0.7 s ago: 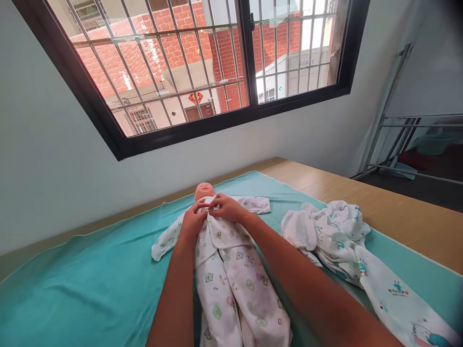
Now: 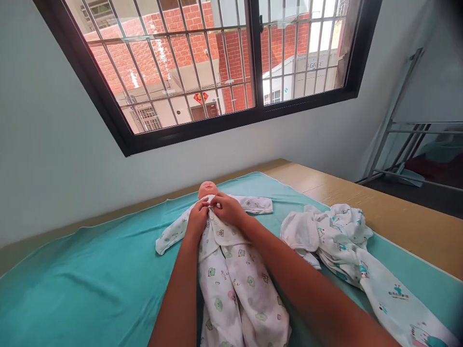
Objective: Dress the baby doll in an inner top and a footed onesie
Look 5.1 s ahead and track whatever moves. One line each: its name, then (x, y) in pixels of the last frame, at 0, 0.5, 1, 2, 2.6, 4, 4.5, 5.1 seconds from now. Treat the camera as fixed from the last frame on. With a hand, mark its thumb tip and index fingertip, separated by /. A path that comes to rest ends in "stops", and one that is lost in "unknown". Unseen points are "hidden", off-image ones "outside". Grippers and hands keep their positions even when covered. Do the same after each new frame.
patterned long-sleeved baby shirt: (220, 229) (218, 230) (220, 228) (220, 228) (220, 228) (220, 225) (220, 225) (247, 213)
left hand: (206, 207)/(212, 206) (208, 205)/(211, 206) (212, 206)/(213, 205) (215, 215)/(215, 220) (216, 216)/(217, 218) (210, 209)/(210, 214) (212, 208)/(214, 202) (176, 217)/(179, 213)
right hand: (213, 207)/(209, 208) (207, 214)/(208, 213) (219, 209)/(217, 204) (217, 213)/(216, 214) (217, 220)/(217, 217) (218, 212)/(211, 212) (216, 199)/(226, 203) (259, 198)/(253, 199)

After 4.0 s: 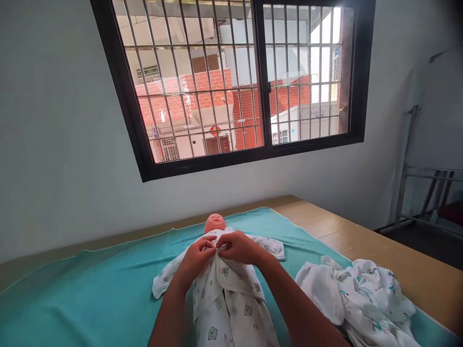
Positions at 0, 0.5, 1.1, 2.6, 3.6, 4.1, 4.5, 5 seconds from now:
baby doll: (223, 265) (223, 265) (223, 265) (209, 261) (217, 260) (221, 260) (224, 255) (229, 259)
patterned long-sleeved baby shirt: (226, 270) (226, 270) (255, 257) (182, 287) (194, 283) (187, 287) (184, 290) (262, 257)
left hand: (217, 248)/(216, 255) (219, 247)/(222, 240) (180, 252)/(184, 248) (183, 256)/(187, 255) (177, 261)/(181, 258) (161, 265)/(161, 258) (155, 268)/(155, 260) (242, 243)/(242, 243)
right hand: (225, 253)/(218, 253) (224, 237)/(234, 244) (269, 240)/(262, 239) (190, 247)/(190, 245) unknown

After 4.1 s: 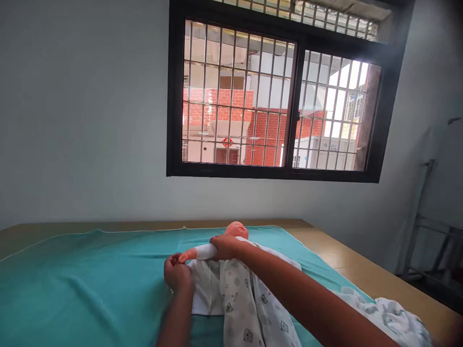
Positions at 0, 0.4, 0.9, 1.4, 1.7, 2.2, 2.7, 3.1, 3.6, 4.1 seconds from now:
baby doll: (240, 267) (243, 263) (246, 269) (238, 265) (235, 265) (221, 266) (232, 272) (232, 267) stops
patterned long-sleeved baby shirt: (206, 287) (201, 290) (277, 273) (280, 277) (281, 273) (270, 273) (278, 278) (294, 286) stops
patterned baby pants: (252, 310) (252, 310) (252, 310) (252, 310) (252, 310) (252, 310) (252, 310) (252, 310) (251, 322) (246, 303)
left hand: (179, 260)/(179, 253) (175, 262)/(175, 254) (263, 255)/(261, 255) (263, 263)/(264, 257) (257, 253)/(259, 250) (242, 238)/(241, 238) (257, 252)/(260, 249) (246, 251)/(242, 252) (229, 259)/(225, 265) (222, 269)/(225, 274)
right hand: (216, 260)/(213, 253) (272, 244)/(267, 243) (296, 261)/(299, 264) (297, 260)/(295, 262) (303, 256)/(299, 258) (312, 256)/(307, 258) (303, 254)/(300, 254) (282, 238)/(277, 238) (246, 267)/(248, 254) (248, 268)/(255, 281)

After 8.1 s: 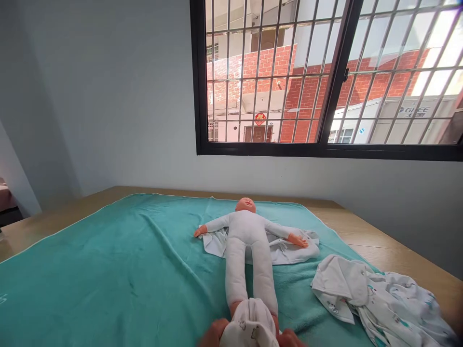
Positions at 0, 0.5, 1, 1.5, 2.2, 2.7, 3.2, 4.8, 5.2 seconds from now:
baby doll: (247, 231) (247, 231) (247, 231) (247, 231) (247, 231) (247, 231) (247, 231) (129, 206) (131, 206)
patterned baby pants: hidden hidden outside (200, 212) (128, 246) (112, 253) stops

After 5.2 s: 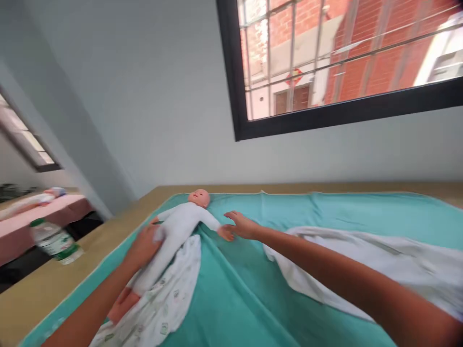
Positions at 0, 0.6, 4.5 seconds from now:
patterned long-sleeved baby shirt: (369, 265) (331, 258) hidden
left hand: (166, 237)/(166, 228) (325, 262)/(316, 257) unknown
right hand: (224, 228)/(222, 218) outside unknown

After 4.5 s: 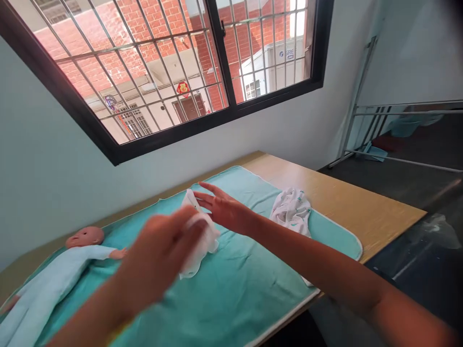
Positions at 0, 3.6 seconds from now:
white baby inner top: (199, 236) (190, 230)
left hand: (211, 231)/(203, 248) (127, 229)/(126, 231)
right hand: (216, 201)/(197, 191) (201, 185)/(206, 188)

